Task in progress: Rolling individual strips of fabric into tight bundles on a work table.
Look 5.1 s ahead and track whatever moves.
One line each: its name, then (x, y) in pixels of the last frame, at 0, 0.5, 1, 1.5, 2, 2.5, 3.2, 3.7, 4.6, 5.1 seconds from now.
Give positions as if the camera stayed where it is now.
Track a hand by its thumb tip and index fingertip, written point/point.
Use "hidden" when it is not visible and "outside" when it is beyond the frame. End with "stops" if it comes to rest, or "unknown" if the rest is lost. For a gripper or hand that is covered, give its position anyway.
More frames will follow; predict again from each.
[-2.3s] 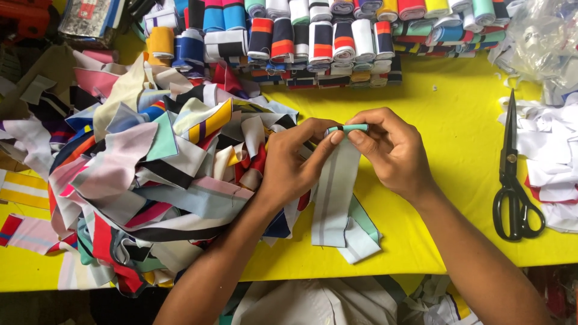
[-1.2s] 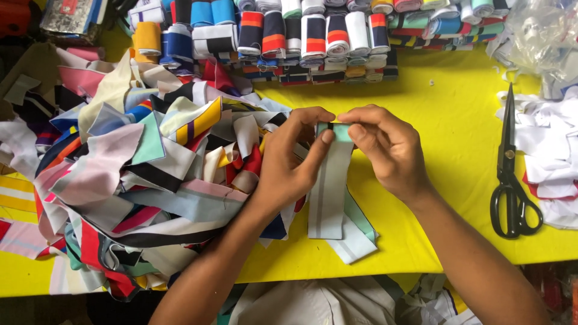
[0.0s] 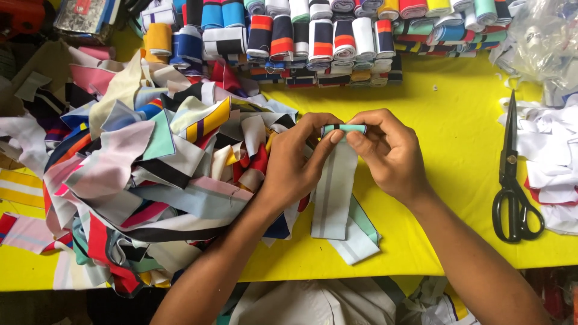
left hand: (335, 131)/(340, 116) (332, 135)/(338, 116) (318, 123)/(335, 114) (337, 133)/(333, 100) (338, 133)/(338, 114) (334, 132)/(337, 117) (333, 130)/(340, 110) (334, 135)/(334, 101) (336, 138)/(341, 127) (337, 137)/(343, 129)
right hand: (353, 133)/(350, 125) (356, 134)/(356, 120) (363, 135)/(356, 128) (356, 132)/(356, 109) (352, 132)/(349, 117) (353, 131)/(351, 119) (360, 136)/(352, 124) (350, 133)/(345, 124) (354, 131)/(349, 123) (355, 135)/(350, 125)

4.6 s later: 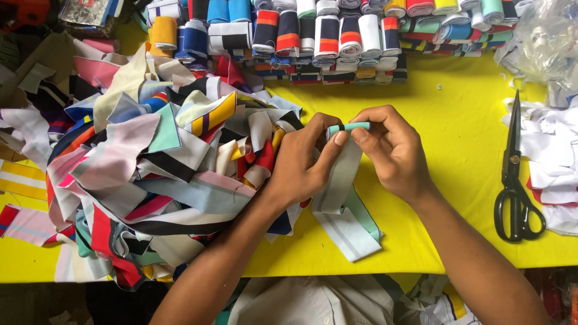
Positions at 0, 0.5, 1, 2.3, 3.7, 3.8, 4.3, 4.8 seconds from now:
left hand: (341, 135)/(346, 125) (342, 135)/(348, 127) (340, 133)/(346, 133) (344, 135)/(346, 126) (331, 130)/(330, 108) (332, 130)/(335, 116) (337, 135)/(339, 116) (339, 136)/(343, 118)

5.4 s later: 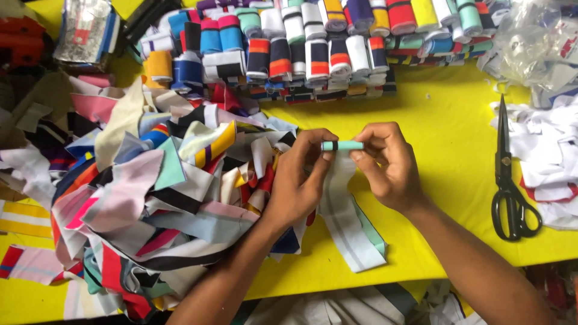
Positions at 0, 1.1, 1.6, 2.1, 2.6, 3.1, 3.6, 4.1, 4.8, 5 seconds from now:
left hand: (329, 151)/(337, 136) (338, 152)/(334, 134) (336, 148)/(340, 137) (334, 149)/(338, 133) (326, 145)/(331, 129) (334, 150)/(334, 137) (333, 153)/(334, 142) (332, 153)/(335, 134) (328, 151)/(332, 136) (330, 151)/(327, 125)
right hand: (358, 151)/(362, 139) (351, 151)/(347, 135) (355, 148)/(350, 138) (357, 147)/(351, 135) (353, 149)/(344, 141) (350, 148)/(347, 130) (350, 150)/(344, 147) (353, 149)/(350, 135) (357, 151)/(351, 130) (353, 148)/(347, 134)

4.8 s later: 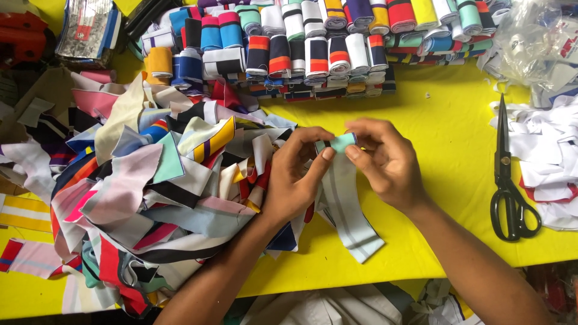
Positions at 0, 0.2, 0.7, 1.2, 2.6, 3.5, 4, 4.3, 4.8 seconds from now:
left hand: (327, 148)/(331, 134) (328, 149)/(326, 122) (328, 145)/(332, 127) (328, 146)/(334, 130) (331, 146)/(336, 132) (337, 152)/(330, 127) stops
right hand: (355, 150)/(350, 128) (352, 146)/(346, 133) (338, 153)/(336, 116) (344, 146)/(338, 123) (355, 151)/(346, 139) (345, 152)/(337, 141) (352, 147)/(347, 133) stops

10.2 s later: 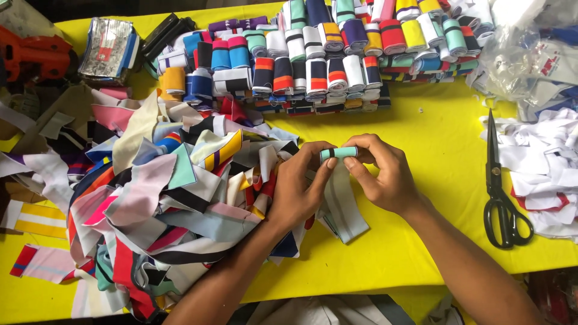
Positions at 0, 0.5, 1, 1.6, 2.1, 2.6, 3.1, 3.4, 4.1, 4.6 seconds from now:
left hand: (331, 159)/(334, 143) (334, 160)/(337, 146) (334, 162)/(338, 147) (335, 162)/(338, 148) (332, 160)/(336, 144) (325, 164)/(338, 146) (333, 166)/(326, 126) (331, 155)/(333, 141) stops
right hand: (348, 159)/(347, 148) (349, 159)/(342, 153) (348, 160)/(341, 156) (352, 160)/(348, 158) (349, 158)/(345, 145) (353, 156)/(347, 144) (347, 158)/(345, 139) (348, 157)/(345, 141) (347, 154)/(343, 141) (349, 158)/(342, 137)

